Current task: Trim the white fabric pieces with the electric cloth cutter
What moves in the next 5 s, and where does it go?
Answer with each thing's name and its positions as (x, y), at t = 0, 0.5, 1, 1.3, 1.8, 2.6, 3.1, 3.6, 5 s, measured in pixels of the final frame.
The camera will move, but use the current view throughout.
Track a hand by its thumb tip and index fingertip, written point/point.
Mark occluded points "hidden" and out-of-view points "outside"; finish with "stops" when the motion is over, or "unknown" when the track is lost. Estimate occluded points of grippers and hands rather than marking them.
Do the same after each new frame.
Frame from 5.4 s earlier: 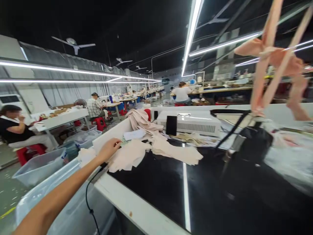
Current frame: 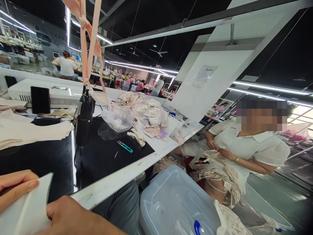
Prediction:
black electric cloth cutter: (85, 117) (85, 117) (85, 117) (85, 117) (85, 117) (85, 117) (85, 117) (85, 118) (69, 131)
white fabric piece: hidden hidden (32, 177) (48, 167) (43, 170) (33, 174) (37, 172) (39, 172) (40, 170)

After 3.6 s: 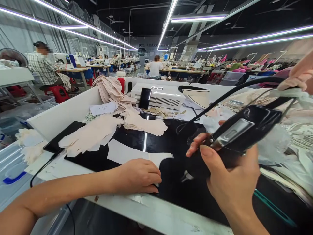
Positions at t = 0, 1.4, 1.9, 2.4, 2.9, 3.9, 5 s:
black electric cloth cutter: (235, 138) (214, 153) (208, 154) (202, 157) (200, 157) (201, 155) (208, 150)
left hand: (160, 193)/(155, 184) (158, 180)/(157, 181) (150, 175)/(157, 185) (152, 177)/(153, 185) (151, 174)/(154, 185) (151, 175)/(157, 183) (150, 177)/(156, 183)
right hand: (193, 139)/(210, 137) (183, 151)/(203, 138) (184, 151)/(204, 138) (185, 151)/(205, 138) (185, 151)/(206, 139) (185, 151)/(205, 137) (182, 147)/(202, 137)

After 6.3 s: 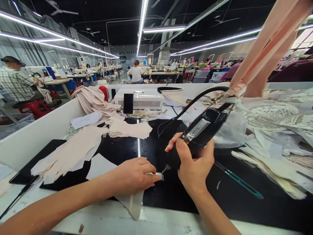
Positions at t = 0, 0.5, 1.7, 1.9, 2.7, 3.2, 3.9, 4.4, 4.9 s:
black electric cloth cutter: (198, 134) (198, 134) (206, 137) (205, 138) (211, 142) (201, 139) (200, 139) (203, 143) (207, 145)
white fabric piece: (120, 180) (118, 180) (120, 178) (120, 179) (125, 182) stops
left hand: (153, 183)/(158, 179) (153, 184)/(156, 177) (157, 184)/(156, 178) (158, 184)/(155, 178) (149, 183)/(149, 183) (153, 184)/(152, 183) (153, 184)/(152, 183) (151, 183)/(154, 181) (152, 183)/(154, 181)
right hand: (172, 134)/(181, 138) (170, 135)/(181, 139) (177, 138)/(190, 134) (175, 139)/(187, 135) (178, 142)/(196, 134) (175, 135)/(193, 126) (175, 136)/(195, 128) (175, 141)/(193, 130) (177, 142)/(196, 131)

